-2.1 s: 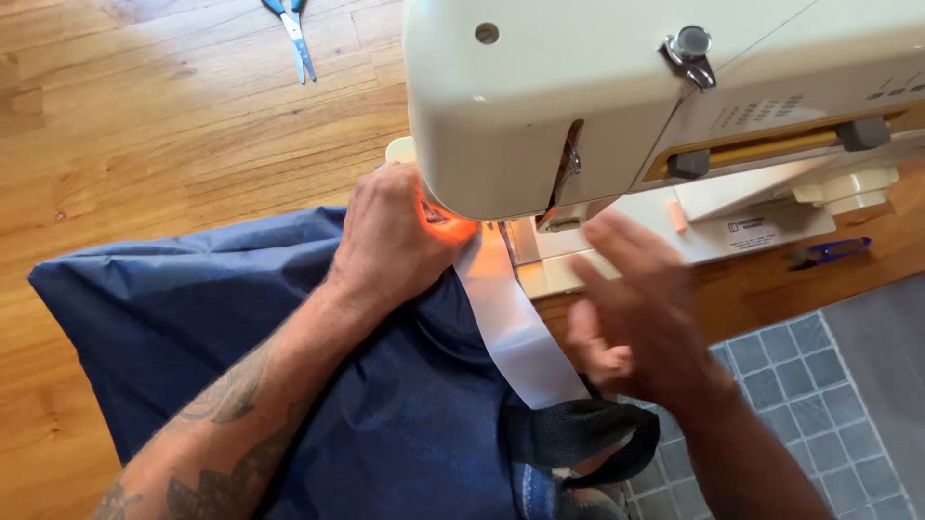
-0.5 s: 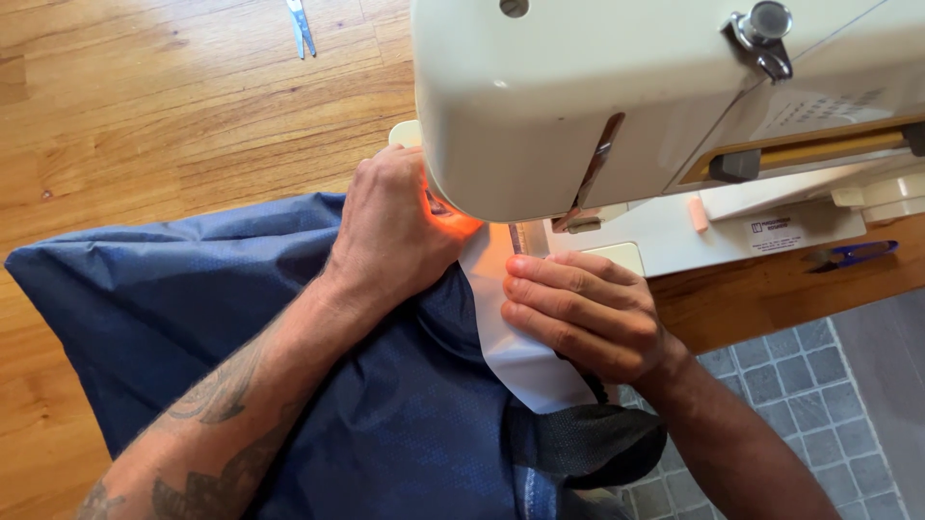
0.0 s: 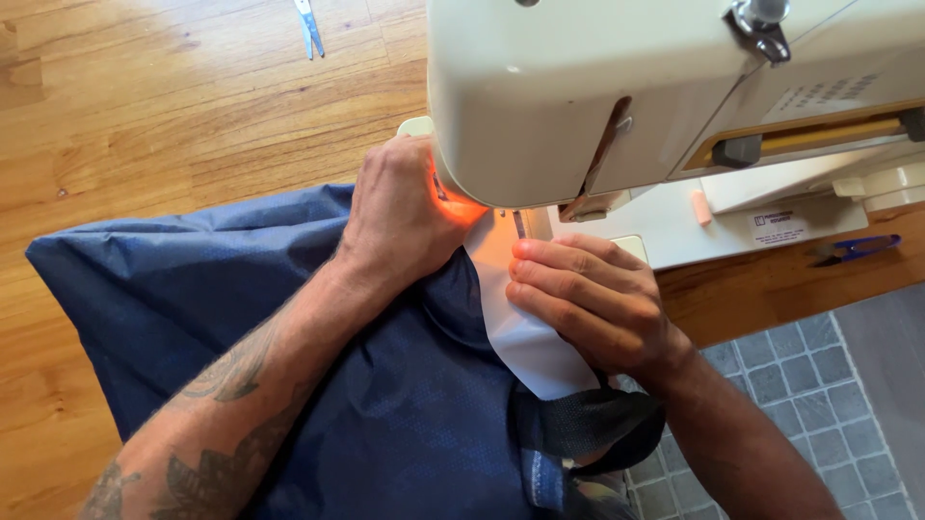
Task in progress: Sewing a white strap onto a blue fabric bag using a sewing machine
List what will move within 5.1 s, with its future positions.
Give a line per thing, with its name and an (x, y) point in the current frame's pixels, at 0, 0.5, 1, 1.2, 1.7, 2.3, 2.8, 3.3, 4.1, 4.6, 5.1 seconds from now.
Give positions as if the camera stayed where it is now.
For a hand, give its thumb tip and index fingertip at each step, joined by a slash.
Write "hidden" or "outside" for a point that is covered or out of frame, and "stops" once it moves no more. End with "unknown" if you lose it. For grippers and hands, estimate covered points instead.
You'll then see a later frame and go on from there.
left hand: (476, 192)/(433, 203) (478, 180)/(448, 182) (477, 187)/(443, 189) (472, 187)/(446, 188) (474, 186)/(446, 184) (471, 180)/(445, 180) (472, 181)/(440, 184) (475, 186)/(443, 186) (476, 191)/(450, 188) stops
right hand: (538, 301)/(510, 294) (544, 306)/(512, 296) (549, 314)/(508, 305) (547, 315)/(511, 307) (543, 321)/(510, 312) (542, 312)/(507, 307) (556, 320)/(513, 314) (541, 318)/(512, 326) (542, 336)/(527, 349) (556, 329)/(501, 310) (554, 333)/(507, 327)

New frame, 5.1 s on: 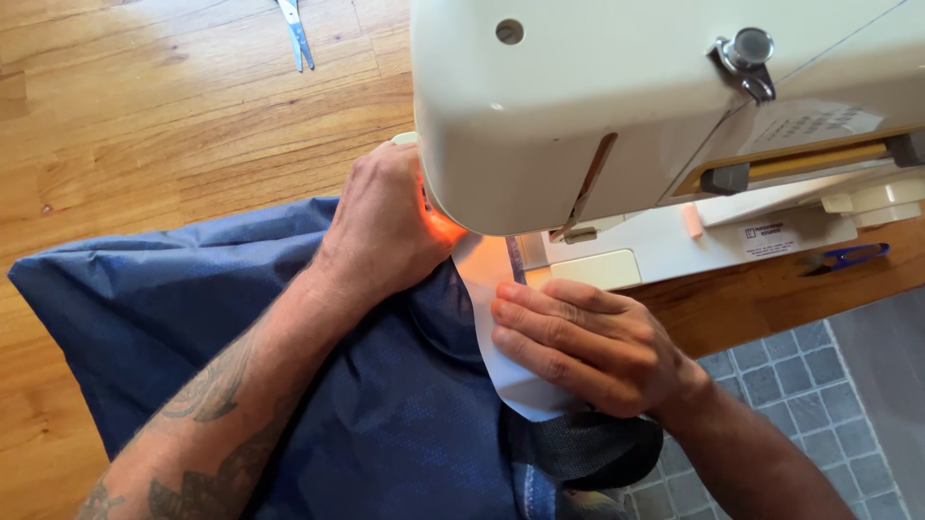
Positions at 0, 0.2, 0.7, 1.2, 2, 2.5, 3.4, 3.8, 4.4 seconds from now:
left hand: (465, 205)/(441, 200) (466, 204)/(440, 203) (462, 201)/(427, 210) (462, 208)/(425, 209) (462, 201)/(420, 199) (462, 190)/(426, 190) (453, 201)/(406, 198) (453, 203)/(411, 200) (454, 200)/(414, 196)
right hand: (544, 353)/(498, 345) (550, 352)/(505, 344) (555, 370)/(505, 336) (523, 360)/(493, 339) (523, 344)/(490, 320) (526, 342)/(490, 321) (535, 346)/(500, 327) (531, 345)/(499, 328) (526, 343)/(493, 324)

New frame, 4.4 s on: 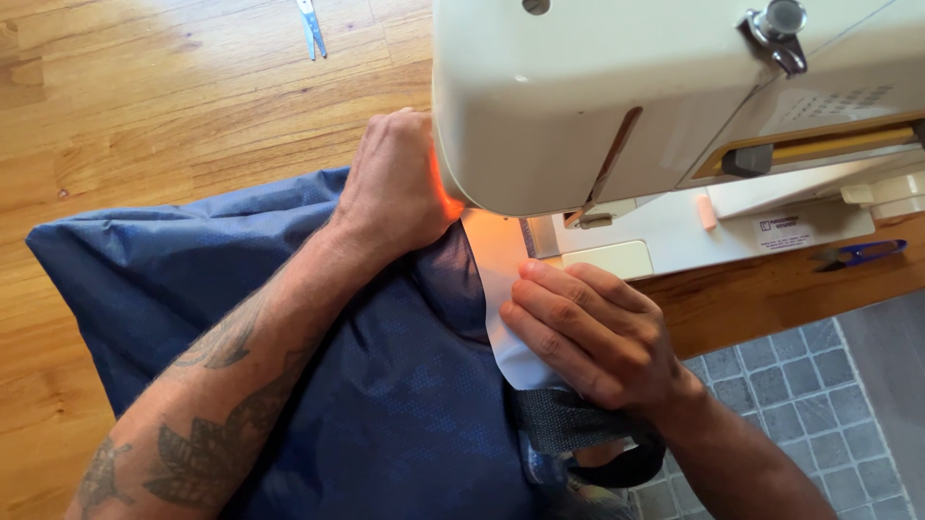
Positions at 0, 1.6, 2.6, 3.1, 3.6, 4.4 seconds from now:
blue fabric bag with black handles: (369, 361) (318, 315) (353, 342) (367, 349) (357, 355) (367, 361)
white strap: (497, 296) (553, 273) (520, 304) (524, 308) (536, 303) (536, 303)
left hand: (465, 188)/(426, 183) (378, 93)/(290, 128) (437, 141)/(411, 140) (446, 164)/(437, 159) (445, 181)/(437, 163) (466, 187)/(461, 156)
right hand: (537, 328)/(504, 309) (459, 495)/(474, 506) (571, 291)/(534, 259) (544, 287)/(514, 280) (615, 242)/(608, 265) (583, 176)/(590, 169)

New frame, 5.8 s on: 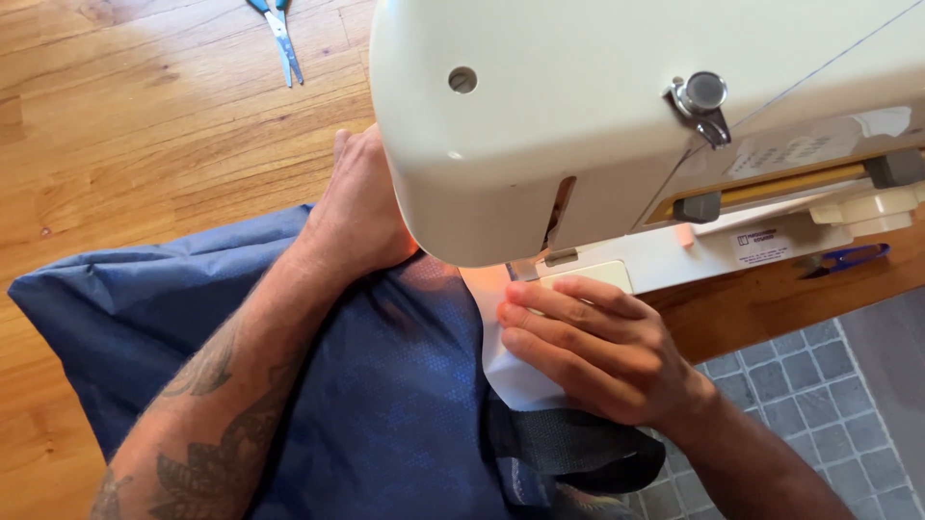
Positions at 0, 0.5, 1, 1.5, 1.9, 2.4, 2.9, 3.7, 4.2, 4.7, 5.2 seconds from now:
blue fabric bag with black handles: (350, 387) (347, 386) (349, 383) (348, 384) (348, 383) (344, 382) (341, 379) (341, 371) (336, 376) stops
left hand: (426, 206)/(423, 188) (424, 202)/(417, 190) (426, 203)/(415, 196) (437, 203)/(419, 192) (427, 201)/(410, 197) (428, 200)/(412, 194) (423, 184)/(412, 181) (424, 169)/(397, 163) (428, 171)/(413, 163) (425, 185)/(409, 187) (412, 176)/(389, 175)
right hand: (557, 369)/(507, 337) (549, 372)/(504, 348) (528, 361)/(499, 346) (523, 362)/(491, 349) (519, 355)/(491, 351) (517, 360)/(490, 345) (513, 349)/(487, 332) (528, 338)/(495, 320) (535, 355)/(495, 331) (522, 355)/(492, 329) (520, 349)/(491, 327)

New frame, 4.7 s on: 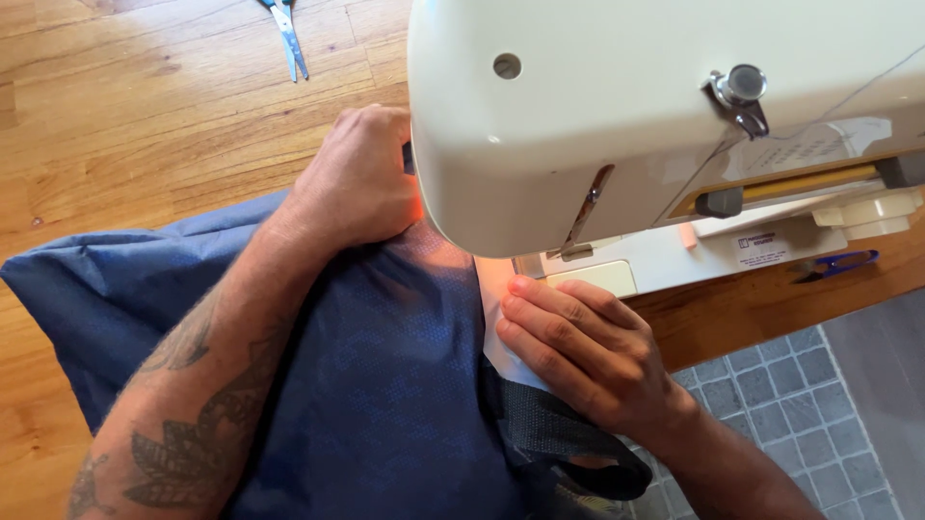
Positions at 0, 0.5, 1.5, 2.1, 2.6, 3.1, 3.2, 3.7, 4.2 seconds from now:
blue fabric bag with black handles: (338, 370) (338, 365) (338, 346) (336, 357) (309, 359) (312, 367) (321, 365) (338, 385) (343, 385)
white strap: (491, 315) (491, 315) (491, 312) (519, 312) (514, 306) (564, 400) (572, 404) (574, 388) (559, 377)
left hand: (432, 181)/(415, 183) (418, 172)/(396, 170) (446, 150)/(423, 154) (376, 179)/(323, 97) (127, 417)/(104, 428) (131, 337)/(56, 280) (205, 251)/(157, 173) (395, 234)/(433, 221) (468, 241)/(446, 217)
right hand: (531, 351)/(499, 325) (529, 345)/(499, 323) (528, 315)/(496, 294) (579, 442)/(583, 392) (521, 457)/(503, 435) outside/(508, 471) outside/(516, 463) (592, 518)/(613, 519) (595, 349)/(627, 334)

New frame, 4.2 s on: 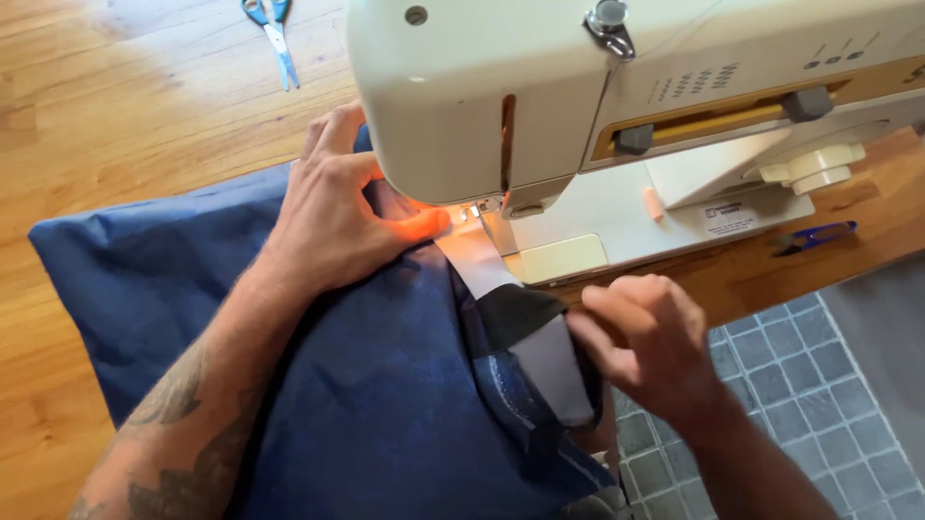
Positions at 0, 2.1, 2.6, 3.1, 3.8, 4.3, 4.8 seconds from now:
blue fabric bag with black handles: (330, 358) (320, 352) (322, 351) (326, 333) (321, 327) (318, 326) (316, 314)
white strap: (538, 347) (487, 362) (493, 352) (505, 346) (499, 340) (495, 337) (492, 325)
left hand: (445, 220)/(424, 199) (476, 255)/(422, 113) (475, 255)/(413, 110) (406, 164)/(409, 113) (410, 128)/(386, 127) (426, 128)/(398, 129) (420, 118)/(409, 123)

